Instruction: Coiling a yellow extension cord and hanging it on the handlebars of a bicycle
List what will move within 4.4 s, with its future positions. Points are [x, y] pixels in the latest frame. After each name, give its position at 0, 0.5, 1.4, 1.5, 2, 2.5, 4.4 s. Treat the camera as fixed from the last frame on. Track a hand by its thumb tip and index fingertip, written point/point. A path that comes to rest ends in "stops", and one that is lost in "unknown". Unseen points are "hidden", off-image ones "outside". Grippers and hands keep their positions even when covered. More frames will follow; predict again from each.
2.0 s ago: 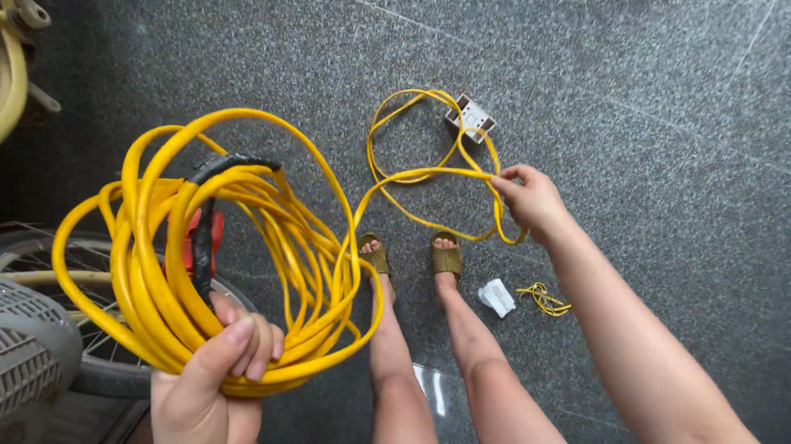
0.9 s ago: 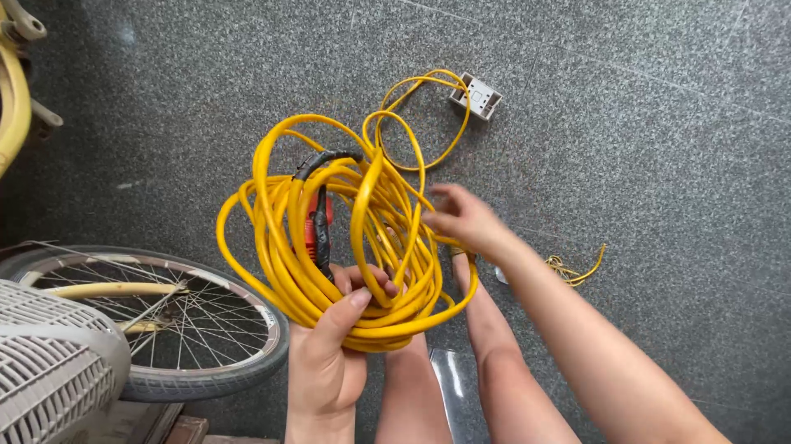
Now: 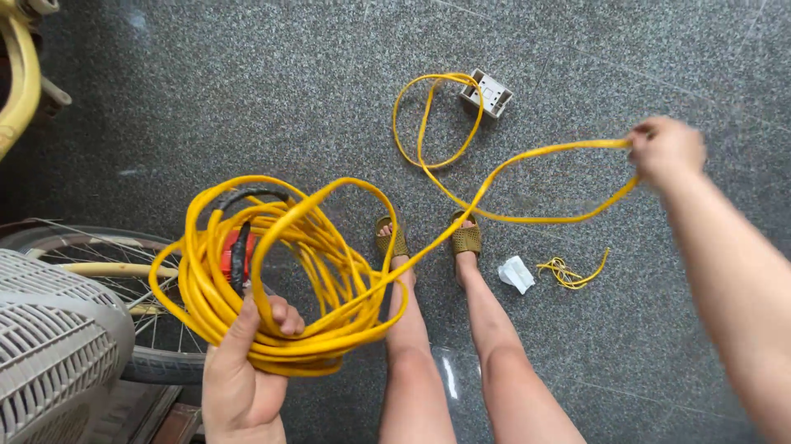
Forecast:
yellow extension cord with white socket box: [272, 277] [357, 250] [380, 231] [382, 231] [462, 244] [458, 247] [309, 273]
left hand: [252, 306]/[264, 303] [307, 274]/[326, 270] [363, 256]/[361, 276] [385, 268]/[378, 285] [572, 348]/[540, 330] [514, 282]/[502, 290] [289, 330]/[248, 314]
right hand: [631, 134]/[629, 135] [468, 257]/[457, 252] [471, 258]/[441, 240] [468, 225]/[457, 193] [409, 233]/[430, 179] [464, 222]/[456, 211] [643, 72]/[659, 98]

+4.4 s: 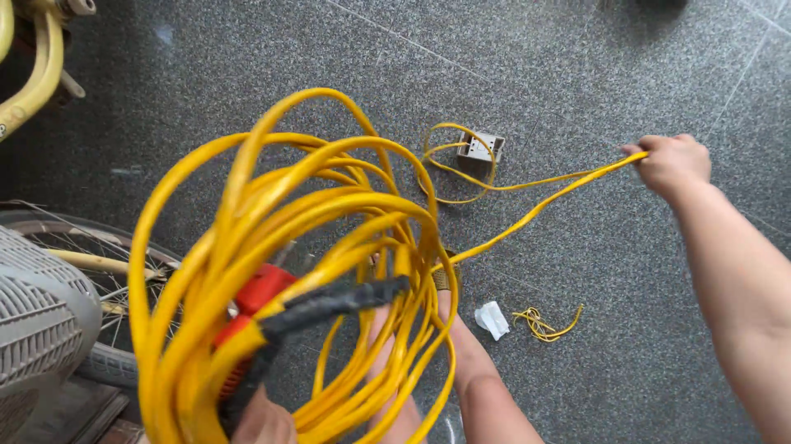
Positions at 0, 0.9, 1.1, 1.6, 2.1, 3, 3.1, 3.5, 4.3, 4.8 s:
yellow extension cord with white socket box: [290, 284] [363, 239] [362, 238] [372, 256] [340, 246] [322, 260] [324, 257] [366, 260] [367, 238] [405, 268]
left hand: [266, 327]/[229, 306] [419, 323]/[422, 292] [410, 306]/[409, 297] [399, 298]/[401, 284] [343, 286]/[350, 257] [362, 302]/[364, 293] [366, 300]/[367, 290] [406, 284]/[413, 273] [412, 279]/[398, 268] [476, 339]/[462, 306]
right hand: [616, 143]/[629, 167] [435, 156]/[428, 140] [442, 181]/[424, 151] [457, 277]/[439, 261] [484, 252]/[484, 251] [529, 228]/[522, 222] [535, 224]/[525, 215] [538, 228]/[532, 219] [472, 284]/[440, 242] [442, 199]/[445, 217]

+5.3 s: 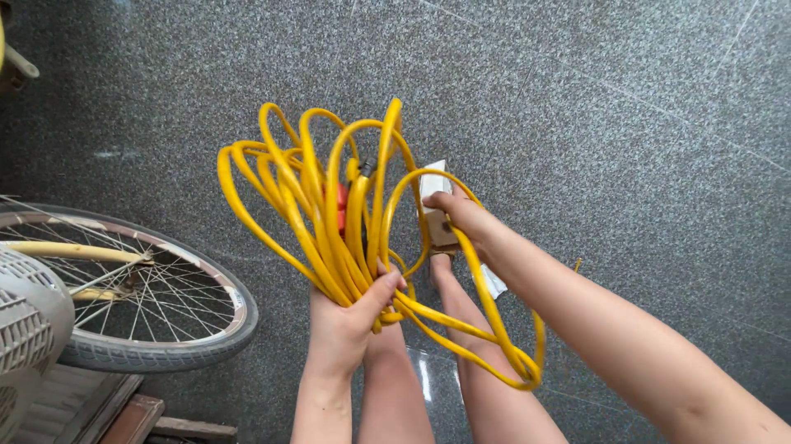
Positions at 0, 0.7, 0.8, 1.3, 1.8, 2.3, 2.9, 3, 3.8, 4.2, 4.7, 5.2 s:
yellow extension cord with white socket box: [334, 216] [293, 222] [295, 224] [289, 228] [334, 242] [329, 220] [346, 202] [343, 189] [310, 162] [296, 203] outside hidden
left hand: [397, 275]/[392, 278] [355, 260]/[352, 258] [351, 263]/[344, 262] [323, 262]/[316, 265] [372, 280]/[368, 295] [374, 262]/[367, 269] [379, 211]/[377, 220] [375, 198]/[372, 203] [338, 187]/[331, 196] outside unknown
right hand: [427, 202]/[431, 197] [552, 216]/[504, 136] [556, 153]/[583, 61] [496, 156]/[533, 136] [424, 225]/[465, 173] [422, 207]/[452, 173] [420, 168]/[446, 156] [417, 159]/[434, 157] [429, 227]/[416, 213] [418, 219]/[427, 212] [600, 145]/[600, 166] [536, 90]/[579, 111]

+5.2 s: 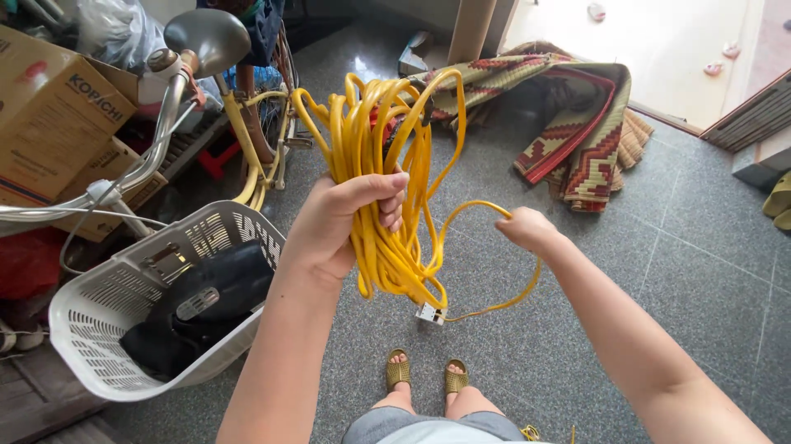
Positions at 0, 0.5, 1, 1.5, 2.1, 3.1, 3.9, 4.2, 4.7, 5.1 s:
yellow extension cord with white socket box: [381, 179] [361, 182] [396, 169] [377, 176] [394, 168] outside outside outside outside outside
left hand: [404, 183]/[404, 177] [397, 191]/[391, 182] [439, 186]/[427, 171] [403, 165]/[389, 162] [423, 168]/[420, 160] outside outside outside outside outside
right hand: [495, 225]/[507, 235] [465, 149]/[452, 137] [441, 123]/[434, 91] [461, 226]/[449, 222] [425, 96]/[431, 67] [441, 7]/outside [407, 75]/[414, 109] [361, 32]/[359, 43] outside outside

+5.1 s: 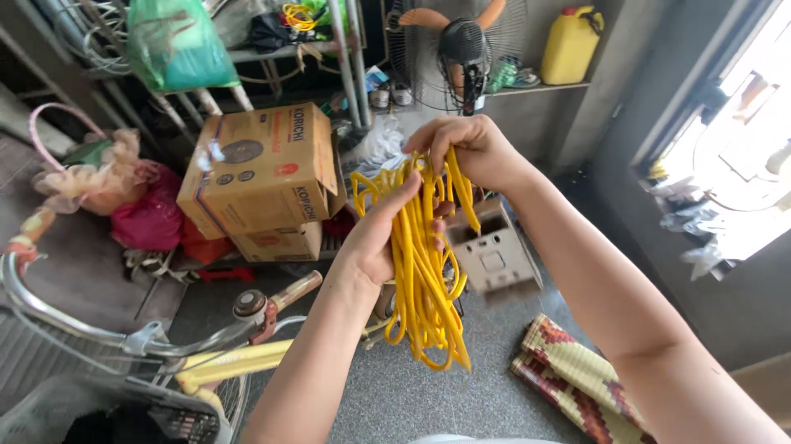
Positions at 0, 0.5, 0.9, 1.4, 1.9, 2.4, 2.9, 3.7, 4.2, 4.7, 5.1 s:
yellow extension cord with white socket box: [418, 253] [421, 226] [386, 182] [370, 120] [321, 113] [270, 145] [264, 171] stops
left hand: [418, 169]/[437, 200] [445, 175]/[437, 184] [391, 124]/[392, 126] [374, 71]/[375, 74] [309, 62]/[312, 60] [224, 129]/[228, 130] [221, 165]/[224, 169] [224, 160]/[194, 184] [227, 167]/[196, 190] [200, 164]/[174, 184] [209, 169]/[183, 181]
right hand: [427, 153]/[434, 177] [436, 141]/[391, 127] [397, 146]/[391, 107] [356, 119]/[347, 110] [316, 102]/[308, 103] [264, 123]/[272, 120] [265, 155]/[268, 130] [278, 170]/[282, 144] [277, 168]/[283, 144] [303, 141]/[331, 147] [303, 145]/[322, 147]

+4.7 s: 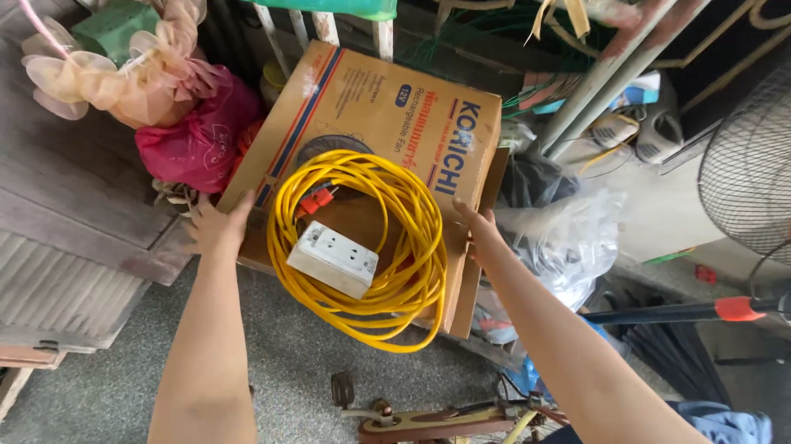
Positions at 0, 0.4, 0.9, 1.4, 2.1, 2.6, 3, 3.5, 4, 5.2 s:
yellow extension cord with white socket box: [358, 247] [358, 247] [378, 264] [390, 251] [388, 261] [392, 253] [407, 261] [416, 367] hidden outside
Korichi cardboard fan box: [371, 179] [371, 174] [400, 187] [408, 185] [395, 182] [408, 175] stops
left hand: [256, 187]/[204, 194] [268, 204]/[219, 201] [286, 207]/[237, 196] [297, 200]/[255, 184] [327, 245]/[300, 271] [356, 231]/[313, 229] [353, 240]/[326, 235] [323, 408]/[274, 356] unknown
right hand: [452, 201]/[489, 210] [448, 207]/[474, 205] [471, 225]/[482, 221] [487, 206]/[488, 212] [458, 247]/[496, 229] [420, 231]/[473, 201] [436, 237]/[470, 215] [463, 282]/[462, 267] unknown

